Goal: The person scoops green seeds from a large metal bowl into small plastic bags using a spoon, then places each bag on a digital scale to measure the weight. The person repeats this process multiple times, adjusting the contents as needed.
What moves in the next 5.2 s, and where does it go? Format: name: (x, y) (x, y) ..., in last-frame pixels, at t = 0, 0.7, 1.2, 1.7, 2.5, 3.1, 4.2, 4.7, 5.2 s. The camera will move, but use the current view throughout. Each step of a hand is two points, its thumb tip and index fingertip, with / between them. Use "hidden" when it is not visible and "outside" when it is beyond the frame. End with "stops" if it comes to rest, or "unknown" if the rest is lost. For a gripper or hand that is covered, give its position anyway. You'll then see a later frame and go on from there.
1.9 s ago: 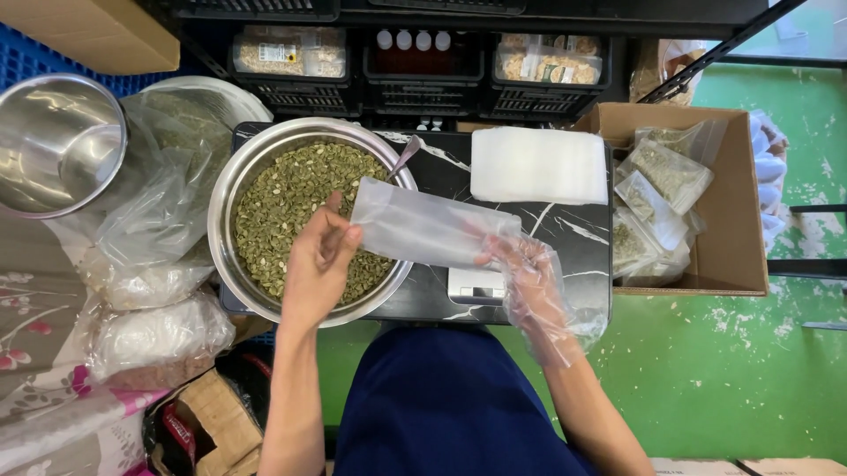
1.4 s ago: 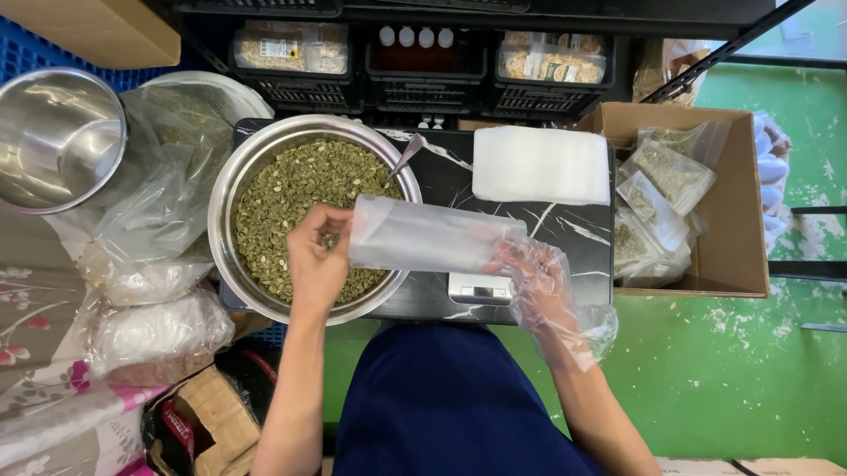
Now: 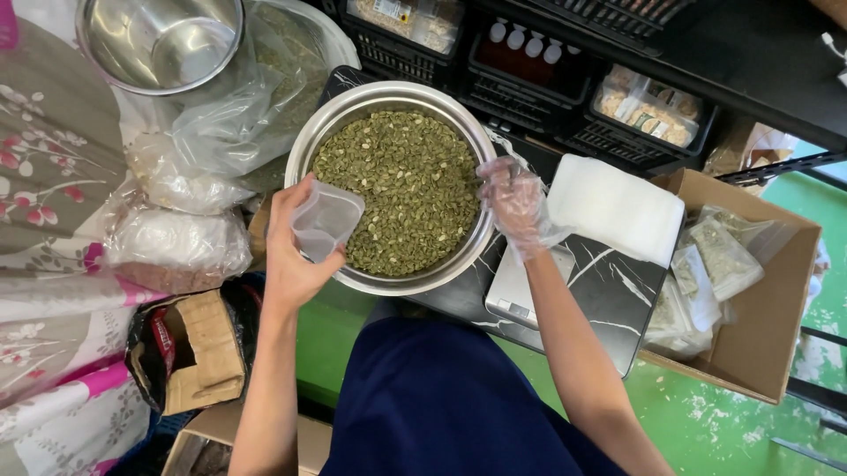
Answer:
small translucent plastic pouch: (326, 221) (338, 188) (406, 163) (331, 156) (394, 157) (310, 151) (341, 154) (343, 156) (395, 162)
metal spoon: (487, 182) (487, 186) (440, 168) (462, 176) (432, 167) (457, 197) (487, 169) (469, 190) (427, 163)
left hand: (345, 250)/(313, 177) (359, 224)/(336, 144) (417, 205)/(402, 118) (349, 189)/(315, 109) (408, 197)/(389, 117) (333, 166)/(304, 102) (364, 178)/(342, 110) (349, 197)/(335, 106) (410, 204)/(394, 116)
right hand: (499, 157)/(480, 170) (531, 172)/(504, 185) (505, 158)/(485, 175) (478, 161)/(459, 167) (531, 142)/(507, 172) (489, 176)/(460, 193) (510, 181)/(496, 182) (507, 180)/(492, 188) (476, 177)/(463, 180)

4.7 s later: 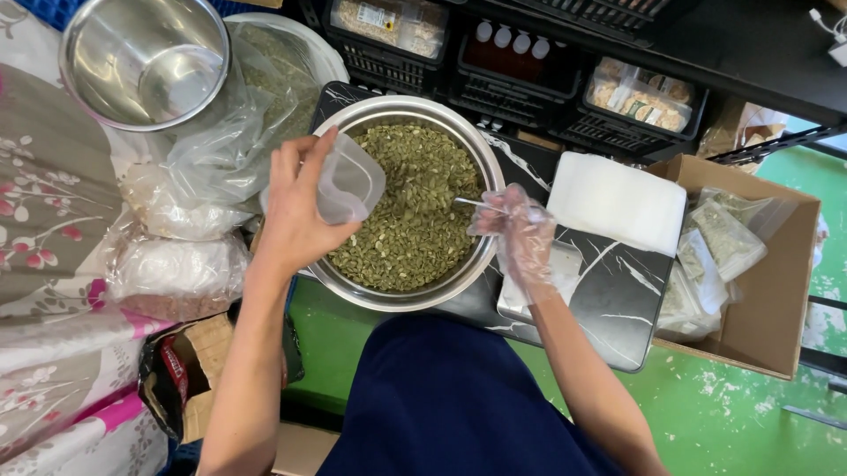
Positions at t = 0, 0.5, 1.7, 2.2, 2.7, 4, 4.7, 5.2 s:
small translucent plastic pouch: (344, 181) (397, 182) (368, 190) (348, 188) (324, 180) (391, 185) (600, 296) (591, 288)
metal spoon: (474, 204) (439, 195) (483, 192) (482, 196) (471, 208) (448, 206) stops
left hand: (354, 221)/(332, 132) (416, 222)/(393, 136) (377, 224)/(373, 143) (372, 216)/(347, 133) (346, 215)/(310, 133) (396, 227)/(394, 135) (603, 338)/(620, 247) (584, 356)/(581, 238)
right hand: (510, 190)/(496, 197) (486, 199)/(472, 201) (518, 180)/(499, 190) (516, 186)/(498, 192) (511, 185)/(479, 202) (436, 194)/(443, 190) (628, 336)/(648, 307) (645, 318)/(654, 290)

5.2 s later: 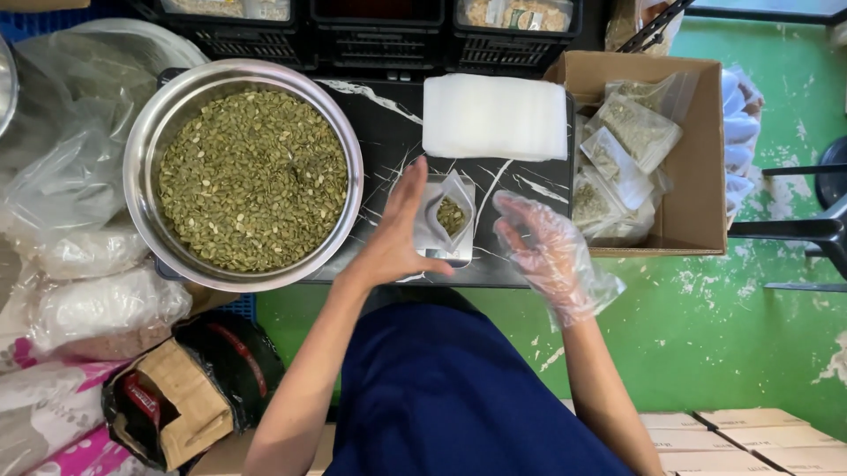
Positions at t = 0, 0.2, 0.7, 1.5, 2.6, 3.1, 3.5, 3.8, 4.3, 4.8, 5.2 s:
small translucent plastic pouch: (450, 214) (450, 214) (450, 214) (448, 212) (52, 207) (34, 185) (77, 164) (141, 172) (146, 142) (105, 137) (277, 201)
metal spoon: (308, 169) (308, 169) (308, 169) (308, 169) (266, 162) (317, 171) (313, 151) (282, 140) (280, 111) (321, 180) (322, 177)
left hand: (458, 285)/(424, 165) (428, 269)/(390, 164) (420, 272)/(391, 169) (449, 248)/(441, 169) (107, 223)/(10, 152) (103, 201)/(2, 133) (133, 197)/(46, 114) (187, 206)/(125, 119) (208, 172)/(114, 97) (183, 165)/(87, 89) (331, 252)/(291, 140)
right hand: (499, 230)/(495, 197) (518, 215)/(522, 186) (512, 221)/(517, 198) (476, 240)/(483, 250) (279, 152)/(249, 154) (330, 148)/(316, 163) (343, 129)/(337, 146) (306, 97)/(289, 125) (256, 177)/(244, 170) (298, 175)/(289, 181) (353, 227)/(361, 177)

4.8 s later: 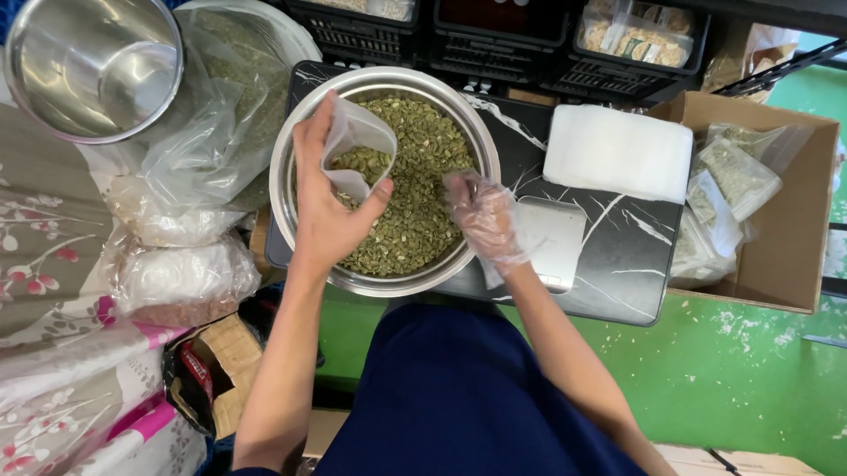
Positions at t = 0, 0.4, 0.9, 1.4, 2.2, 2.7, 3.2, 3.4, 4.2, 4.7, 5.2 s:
small translucent plastic pouch: (356, 152) (541, 245) (590, 251) (612, 255) (612, 255) (612, 255) (612, 255) (612, 255) (567, 289) (277, 266) (261, 233)
metal spoon: (457, 193) (457, 190) (458, 186) (458, 186) (458, 186) (458, 186) (458, 186) (458, 186) (458, 186) (447, 182) (476, 184)
left hand: (392, 180)/(330, 98) (536, 287)/(534, 178) (592, 288)/(594, 207) (557, 299)/(545, 209) (613, 356)/(610, 252) (799, 462)/(754, 470) (597, 336)/(548, 226) (597, 335)/(561, 219) (569, 307)/(578, 239) (316, 263)/(230, 223) (303, 236)/(219, 186)
right hand: (452, 190)/(443, 195) (563, 266)/(574, 218) (601, 270)/(602, 255) (672, 263)/(677, 243) (740, 266)/(745, 252) (813, 266)/(815, 247) outside outside/(821, 271) (616, 223)/(610, 201) (437, 190)/(440, 186) (527, 173)/(498, 188)

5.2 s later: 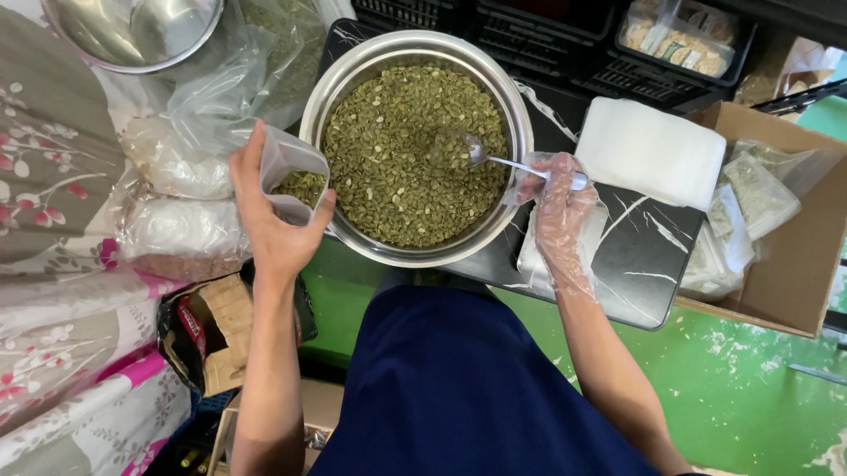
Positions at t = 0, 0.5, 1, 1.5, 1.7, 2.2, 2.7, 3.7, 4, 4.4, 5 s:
small translucent plastic pouch: (294, 178) (366, 142) (379, 128) (384, 126) (396, 127) (436, 135) (393, 127) (613, 247) (622, 246) (622, 246) (600, 241)
metal spoon: (508, 163) (530, 155) (551, 150) (564, 149) (564, 153) (508, 165) (492, 161) (513, 165) stops
left hand: (332, 189)/(257, 124) (380, 180)/(343, 85) (390, 167)/(360, 70) (396, 162)/(368, 68) (404, 163)/(376, 70) (445, 173)/(422, 77) (417, 163)/(374, 73) (613, 286)/(632, 208) (578, 294)/(603, 187) (576, 288)/(592, 188) (592, 290)/(590, 206)
right hand: (565, 155)/(531, 168) (600, 146)/(560, 165) (630, 144)/(580, 163) (657, 154)/(605, 169) (659, 158)/(604, 173) (551, 241)/(567, 192) (484, 152)/(475, 163) (646, 268)/(642, 243) (696, 275)/(695, 246) (712, 281)/(711, 253) (711, 292)/(709, 268)

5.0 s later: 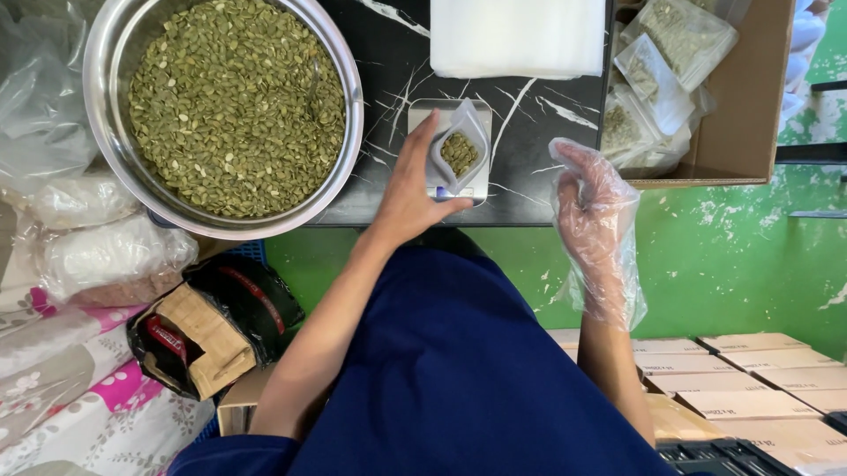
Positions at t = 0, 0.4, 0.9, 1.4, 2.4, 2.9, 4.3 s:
small translucent plastic pouch: (459, 149) (447, 139) (342, 147) (299, 151) (462, 157) (468, 151) (462, 151)
left hand: (471, 206)/(435, 112) (461, 174)/(430, 131) (384, 175)/(327, 132) (345, 180)/(280, 139) (429, 181)/(462, 131) (443, 176)/(465, 126) (431, 196)/(427, 122)
right hand: (566, 173)/(555, 146) (530, 181)/(522, 174) (485, 191)/(508, 219) (439, 190)/(459, 195) (492, 145)/(494, 123) (510, 124)/(504, 121) (553, 168)/(548, 150)

